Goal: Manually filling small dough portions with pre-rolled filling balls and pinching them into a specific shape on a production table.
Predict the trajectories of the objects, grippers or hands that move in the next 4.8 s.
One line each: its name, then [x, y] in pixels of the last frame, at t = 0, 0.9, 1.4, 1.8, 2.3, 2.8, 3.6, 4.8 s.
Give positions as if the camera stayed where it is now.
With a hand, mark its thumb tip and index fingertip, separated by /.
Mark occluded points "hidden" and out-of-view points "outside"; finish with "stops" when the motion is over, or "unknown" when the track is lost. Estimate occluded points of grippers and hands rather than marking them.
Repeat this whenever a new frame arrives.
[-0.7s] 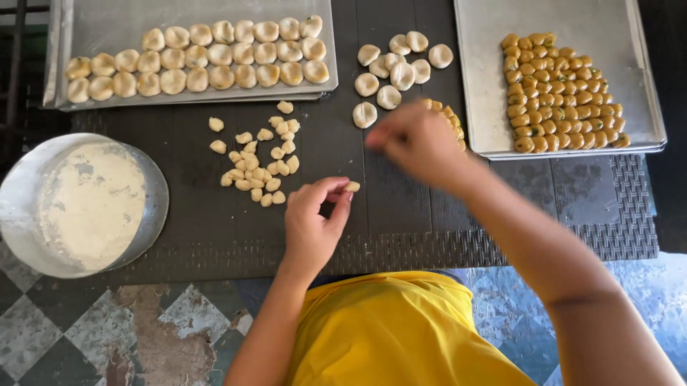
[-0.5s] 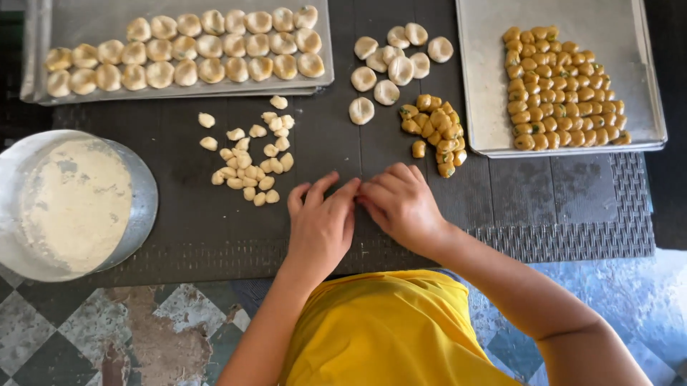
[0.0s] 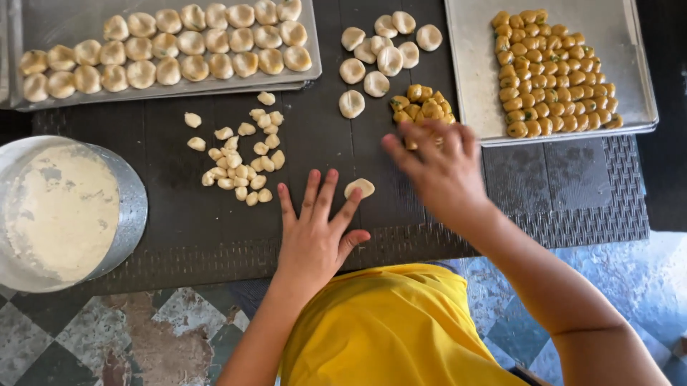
small pale dough piece: [360, 190] [362, 195] [370, 191] [356, 199] [361, 199] [363, 206] [319, 123] [319, 123]
small pale dough piece: [267, 164] [267, 164] [267, 164] [267, 164] [267, 164] hidden hidden [358, 199]
left hand: [372, 236]/[360, 187] [360, 201]/[358, 190] [373, 199]/[367, 178] [363, 203]/[357, 198] [356, 202]/[351, 181] [277, 169]/[273, 158] [332, 188]/[317, 165] [350, 197]/[348, 189]
right hand: [396, 168]/[386, 148] [361, 200]/[360, 185] [370, 191]/[369, 183] [365, 194]/[355, 183] [367, 204]/[365, 191] [356, 207]/[359, 172] [326, 181]/[326, 168] [371, 194]/[370, 179]

